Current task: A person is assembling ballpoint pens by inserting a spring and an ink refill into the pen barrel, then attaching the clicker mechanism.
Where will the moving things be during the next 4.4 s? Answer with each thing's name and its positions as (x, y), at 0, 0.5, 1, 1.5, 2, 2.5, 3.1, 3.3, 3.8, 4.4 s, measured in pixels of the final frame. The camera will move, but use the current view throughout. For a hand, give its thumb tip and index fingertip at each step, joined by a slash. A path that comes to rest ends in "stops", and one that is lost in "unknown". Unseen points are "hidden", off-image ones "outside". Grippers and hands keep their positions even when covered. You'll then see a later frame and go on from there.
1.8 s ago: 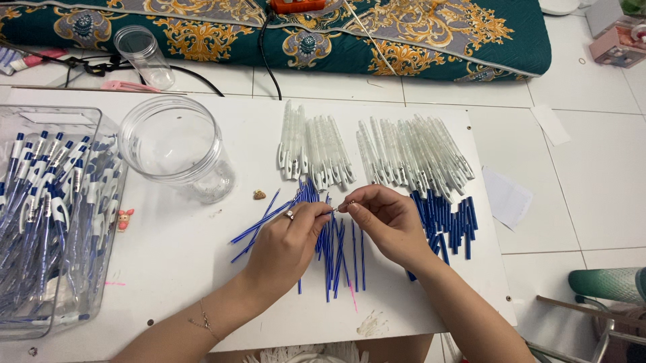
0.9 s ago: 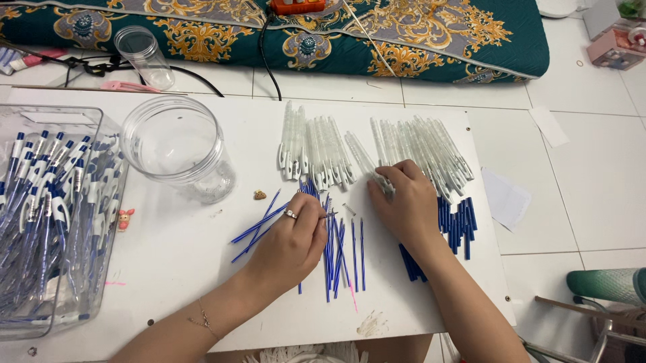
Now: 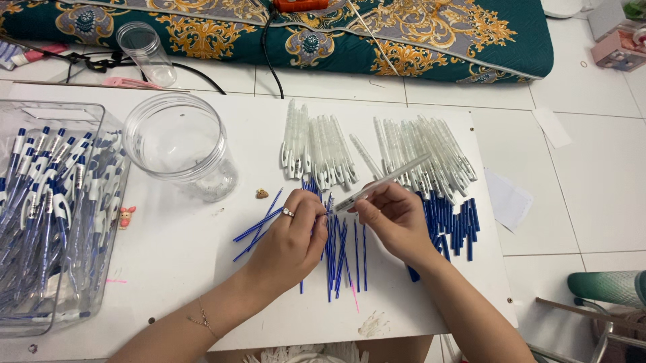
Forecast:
blue ink refill: (323, 214) (315, 268) (253, 192) hidden hidden hidden hidden hidden hidden hidden
clear pen barrel with white clip: (382, 183) (342, 202) (288, 187) (276, 196) (308, 215) (313, 219) (313, 221) (313, 223) (318, 227) (318, 234)
dark blue pen clicker: hidden hidden hidden hidden (394, 232) (368, 207) (366, 212) (356, 216) (346, 225) (338, 232)
left hand: (321, 218)/(323, 219) (326, 229)/(344, 220) (282, 197)/(293, 181) (292, 202)/(305, 190) (321, 215)/(331, 200) (334, 223)/(340, 201) (337, 226)/(336, 212) (336, 226)/(336, 212) (338, 234)/(333, 215) (331, 243)/(325, 225)
right hand: (353, 201)/(356, 201) (351, 205)/(351, 222) (407, 263)/(414, 258) (402, 254)/(402, 244) (394, 244)/(396, 226) (387, 210)/(385, 200) (381, 214)/(380, 218) (371, 214)/(365, 220) (353, 227)/(349, 202) (347, 242)/(340, 229)

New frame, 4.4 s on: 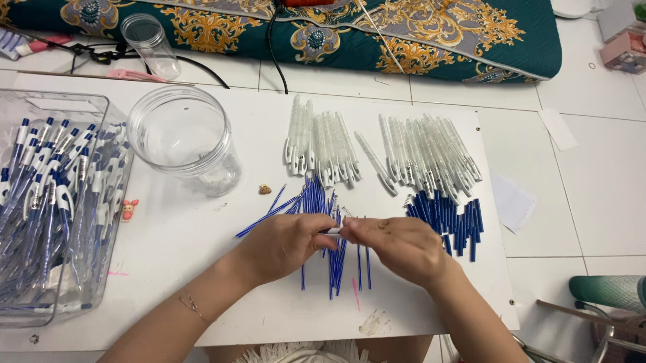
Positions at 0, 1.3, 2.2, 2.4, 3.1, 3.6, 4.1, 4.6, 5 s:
blue ink refill: hidden hidden hidden hidden (328, 211) (333, 214) (339, 221) (331, 213) (331, 214)
small metal spring: hidden hidden hidden hidden (343, 204) (346, 209) (351, 217) (343, 208) hidden
clear pen barrel with white clip: (376, 162) (376, 162) (376, 162) (376, 162) (376, 162) (376, 162) (377, 162) (405, 164) (386, 183)
left hand: (333, 241)/(327, 223) (28, 181)/(16, 156) (288, 200)/(294, 202) (293, 208)/(286, 206) (322, 215)/(317, 217) (327, 222)/(323, 219) (338, 231)/(332, 225) (331, 221)/(324, 221) (332, 222)/(326, 222)
right hand: (349, 240)/(343, 227) (361, 207)/(362, 201) (358, 209)/(359, 205) (364, 204)/(356, 196) (361, 194)/(360, 188) (353, 208)/(351, 201) (378, 177)/(386, 164) (396, 174)/(393, 169) (374, 193)/(369, 183)

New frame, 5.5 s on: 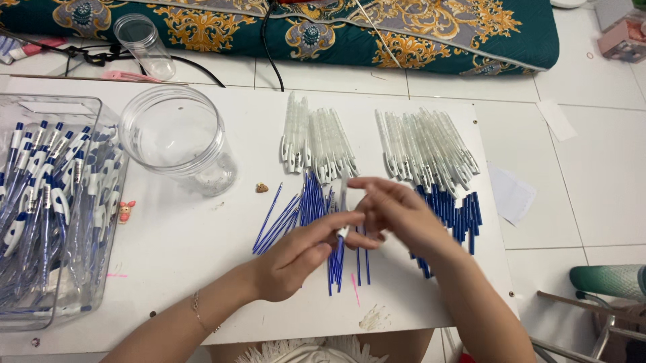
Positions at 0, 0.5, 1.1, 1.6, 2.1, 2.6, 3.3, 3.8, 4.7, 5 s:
clear pen barrel with white clip: (343, 210) (311, 234) (311, 266) (306, 223) (300, 220) (300, 221) (299, 226) hidden hidden hidden
dark blue pen clicker: hidden hidden (407, 227) (388, 204) (363, 222) (358, 217) (352, 226) hidden hidden hidden
left hand: (330, 249)/(364, 218) (322, 244)/(337, 223) (340, 268)/(325, 264) (336, 233)/(341, 217) (339, 228)/(342, 213) (338, 226)/(341, 207) (337, 238)/(338, 224) unknown
right hand: (365, 193)/(345, 188) (411, 223)/(412, 223) (403, 233)/(409, 226) (407, 203)/(408, 188) (383, 223)/(384, 216) (371, 215)/(369, 217) (349, 234)/(347, 216) (355, 204)/(347, 197) (337, 211)/(336, 198) (342, 207)/(340, 202)

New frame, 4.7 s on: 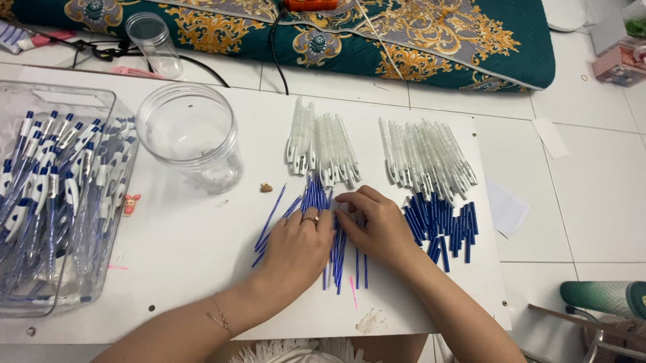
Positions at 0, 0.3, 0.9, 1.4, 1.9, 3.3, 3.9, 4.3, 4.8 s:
blue ink refill: hidden hidden (343, 216) (342, 217) (337, 213) (356, 273) hidden hidden hidden
small metal spring: hidden (342, 206) (358, 200) (351, 207) (349, 194) hidden hidden hidden hidden
clear pen barrel with white clip: hidden hidden hidden hidden (358, 164) (356, 208) (335, 236) (334, 240) (332, 233)
left hand: (329, 232)/(321, 222) (324, 228)/(313, 233) (330, 235)/(326, 239) (331, 239)/(327, 241) (327, 227)/(318, 237) (340, 255)/(356, 229) (343, 243)/(346, 229) (348, 238)/(344, 235) (345, 225)/(341, 228)
right hand: (338, 213)/(338, 200) (344, 208)/(342, 204) (369, 189)/(365, 195) (353, 213)/(350, 211) (368, 184)/(371, 187) (359, 207)/(357, 172) (418, 192)/(420, 199) (414, 221)/(415, 223) (415, 221)/(417, 225)

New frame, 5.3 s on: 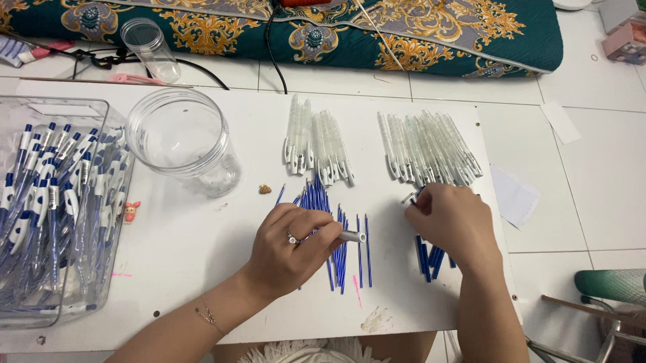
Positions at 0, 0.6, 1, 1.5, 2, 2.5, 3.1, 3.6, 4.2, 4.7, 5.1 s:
clear pen barrel with white clip: (328, 235) (323, 224) (322, 223) (311, 221) (309, 223) (307, 225) (305, 222) (37, 158) hidden hidden hidden
dark blue pen clicker: (414, 202) (396, 203) (387, 209) (372, 216) (363, 222) (349, 225) (360, 222) hidden hidden hidden hidden
left hand: (343, 234)/(342, 230) (335, 226)/(337, 220) (336, 224)/(336, 218) (328, 221)/(333, 210) (331, 223)/(339, 212) (332, 224)/(335, 209) (331, 220)/(332, 215) (47, 174)/(41, 175) (242, 195)/(232, 203) (278, 205)/(268, 206) (299, 194)/(295, 194)
right hand: (415, 212)/(422, 206) (399, 201)/(392, 188) (394, 209)/(393, 199) (375, 218)/(372, 216) (358, 224)/(349, 212) (360, 221)/(346, 218) (362, 224)/(347, 206) (391, 190)/(383, 184) (409, 205)/(408, 203) (398, 209)/(395, 198) (371, 196)/(367, 187)

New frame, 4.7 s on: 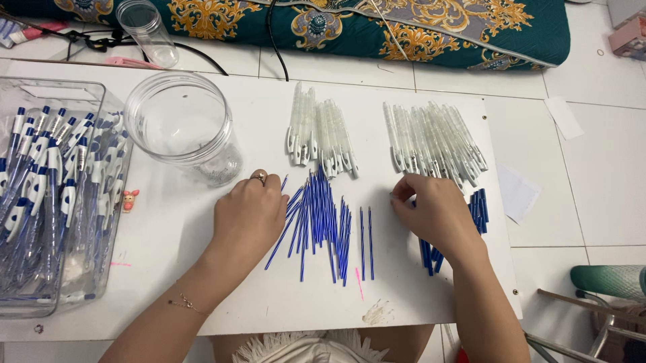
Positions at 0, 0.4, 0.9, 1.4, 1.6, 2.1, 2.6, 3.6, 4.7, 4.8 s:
blue ink refill: hidden (304, 182) (334, 206) (337, 207) (338, 208) (335, 213) (333, 210) hidden hidden hidden
small metal spring: hidden (371, 187) (350, 200) (352, 201) (351, 203) (350, 209) (349, 205) hidden hidden hidden
clear pen barrel with white clip: hidden hidden (393, 137) (393, 137) (393, 137) (375, 164) (412, 175) (303, 218) (308, 210) (303, 207)
left hand: (279, 197)/(268, 198) (301, 187)/(297, 187) (328, 210)/(327, 208) (334, 214)/(341, 204) (333, 214)/(337, 210) (338, 217)/(336, 215) (334, 215)/(332, 214) (307, 227)/(313, 208) (342, 215)/(350, 205) (341, 212)/(350, 202)
right hand: (401, 203)/(398, 192) (374, 190)/(370, 180) (367, 196)/(360, 188) (360, 195)/(356, 178) (393, 170)/(402, 155) (382, 190)/(389, 180) (383, 188)/(381, 182) (429, 248)/(453, 240) (380, 209)/(377, 202) (382, 209)/(375, 201)

